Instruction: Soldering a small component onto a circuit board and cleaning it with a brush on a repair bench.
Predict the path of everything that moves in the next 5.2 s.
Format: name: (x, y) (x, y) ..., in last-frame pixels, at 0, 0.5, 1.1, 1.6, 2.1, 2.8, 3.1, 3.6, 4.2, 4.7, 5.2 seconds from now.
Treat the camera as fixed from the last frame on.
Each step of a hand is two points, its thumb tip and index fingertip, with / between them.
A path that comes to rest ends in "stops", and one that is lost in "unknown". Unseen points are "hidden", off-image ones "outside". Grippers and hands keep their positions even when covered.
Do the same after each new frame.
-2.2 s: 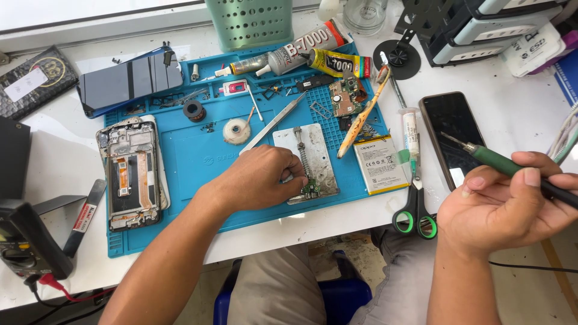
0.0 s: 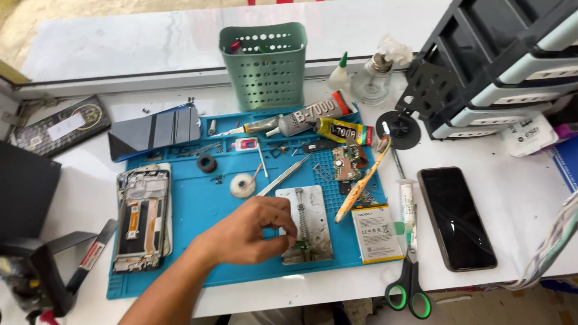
small green circuit board: (302, 246) (283, 252) (281, 244) (284, 244) (288, 240) (286, 226) (276, 202) (278, 227) (276, 245) (274, 249) (286, 250)
metal circuit board holder: (304, 224) (304, 224) (304, 224) (298, 223) (302, 222) (302, 222) (296, 228) (284, 240) (285, 246) (281, 237) (283, 240)
left hand: (289, 239)/(296, 244) (286, 236)/(292, 235) (263, 252)/(282, 239) (273, 244)/(278, 234) (275, 238)/(277, 239) (275, 225)/(278, 222) (264, 204)/(271, 203) (266, 223)/(273, 225) (267, 243)/(271, 239) (269, 246)/(265, 242) (274, 248)/(280, 241)

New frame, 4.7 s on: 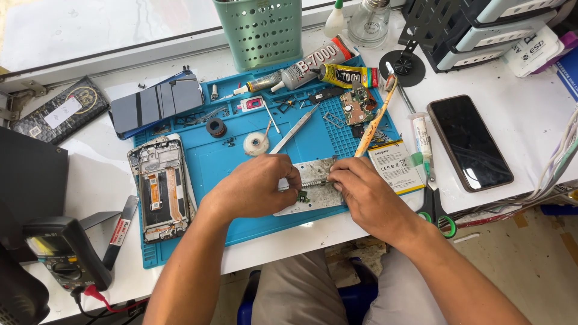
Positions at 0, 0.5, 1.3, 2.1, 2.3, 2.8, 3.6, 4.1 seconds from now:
small green circuit board: (303, 196) (315, 195) (311, 198) stops
yellow toothbrush: (375, 122) (379, 115) (386, 117) outside outside outside outside (416, 0)
crumpled clear plastic wrap: hidden hidden hidden outside outside outside (393, 34) (393, 34)
left hand: (299, 192)/(294, 191) (304, 193)/(308, 188) (300, 195)/(298, 191) (318, 164)/(307, 164) stops
right hand: (337, 182)/(329, 180) (354, 139)/(365, 119) (394, 132)/(395, 122) outside outside outside (430, 5)/(423, 2) (421, 8)/(415, 5)

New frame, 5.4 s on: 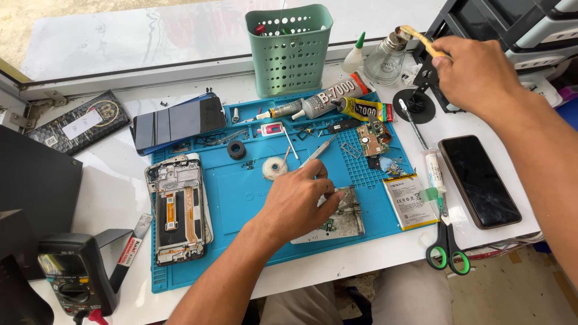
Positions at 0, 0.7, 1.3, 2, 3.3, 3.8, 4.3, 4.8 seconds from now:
yellow toothbrush: (433, 51) (441, 42) (435, 52) (467, 53) (393, 243) (389, 251) (368, 256) (365, 257)
left hand: (342, 194)/(333, 193) (342, 195)/(332, 194) (342, 195)/(332, 193) (341, 191)/(330, 193) (315, 226)/(304, 231) (318, 230)/(317, 224) (317, 228)/(318, 226) (314, 226)/(317, 226)
right hand: (441, 56)/(434, 48) (445, 50)/(439, 42) (442, 57)/(436, 46) (467, 62)/(472, 45) (403, 275)/(404, 247) (405, 282)/(404, 257) (389, 284)/(381, 259) (390, 287)/(381, 262)

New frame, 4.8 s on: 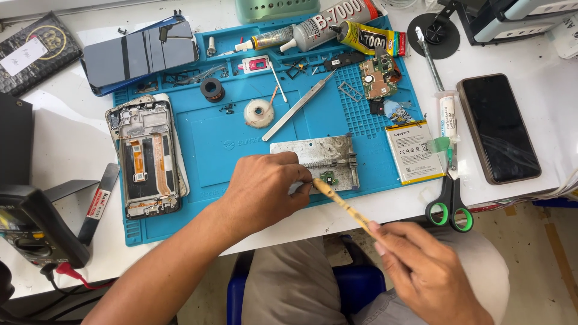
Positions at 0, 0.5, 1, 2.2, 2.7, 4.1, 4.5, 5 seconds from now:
small green circuit board: (325, 179) (323, 180) (326, 178) (323, 180) (325, 178) (319, 185) (320, 191) (322, 192)
yellow toothbrush: (358, 216) (363, 212) (355, 218) (376, 212) (356, 216) (374, 210) (374, 219) (366, 217)
left hand: (303, 180)/(307, 181) (306, 181)/(309, 181) (305, 182)/(308, 182) (303, 182)/(307, 182) (308, 186)/(312, 175) (307, 186)/(308, 180) (308, 191)/(313, 178) (313, 189)/(315, 181)
right hand: (382, 248)/(375, 222) (382, 252)/(373, 230) (380, 251)/(371, 225) (395, 245)/(391, 216) (379, 250)/(371, 228) (393, 244)/(388, 216) (394, 250)/(389, 222) (390, 247)/(380, 223)

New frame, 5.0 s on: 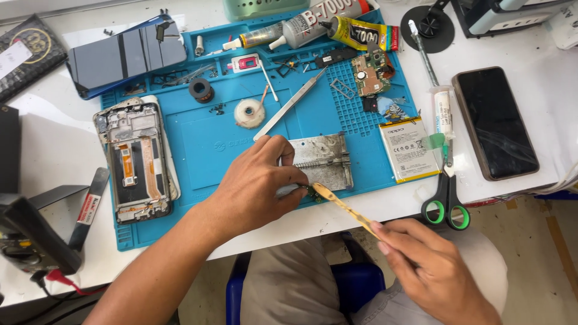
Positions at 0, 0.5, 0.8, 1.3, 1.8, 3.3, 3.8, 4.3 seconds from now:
yellow toothbrush: (359, 218) (377, 215) (385, 206) outside outside outside outside outside
right hand: (384, 248)/(374, 223) (400, 248)/(395, 222) (406, 237)/(403, 210) outside outside outside outside outside

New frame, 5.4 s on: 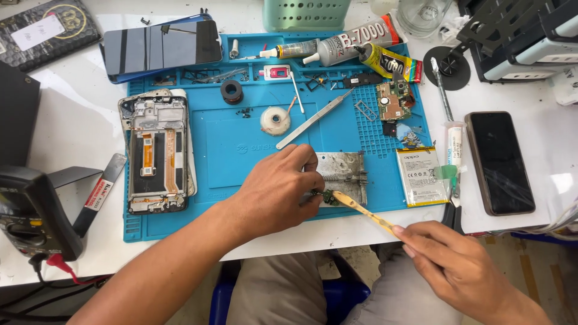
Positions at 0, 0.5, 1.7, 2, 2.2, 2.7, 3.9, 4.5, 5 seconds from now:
yellow toothbrush: (381, 221) (390, 214) (382, 215) (374, 215) (380, 216) (395, 211) (391, 216) (389, 215) (367, 220)
right hand: (410, 248)/(396, 225) (420, 245)/(407, 221) (414, 247)/(402, 222) (405, 245)/(390, 222) (408, 245)/(395, 222) (424, 245)/(414, 219) (420, 249)/(407, 223) (417, 248)/(405, 224) (401, 248)/(384, 228)

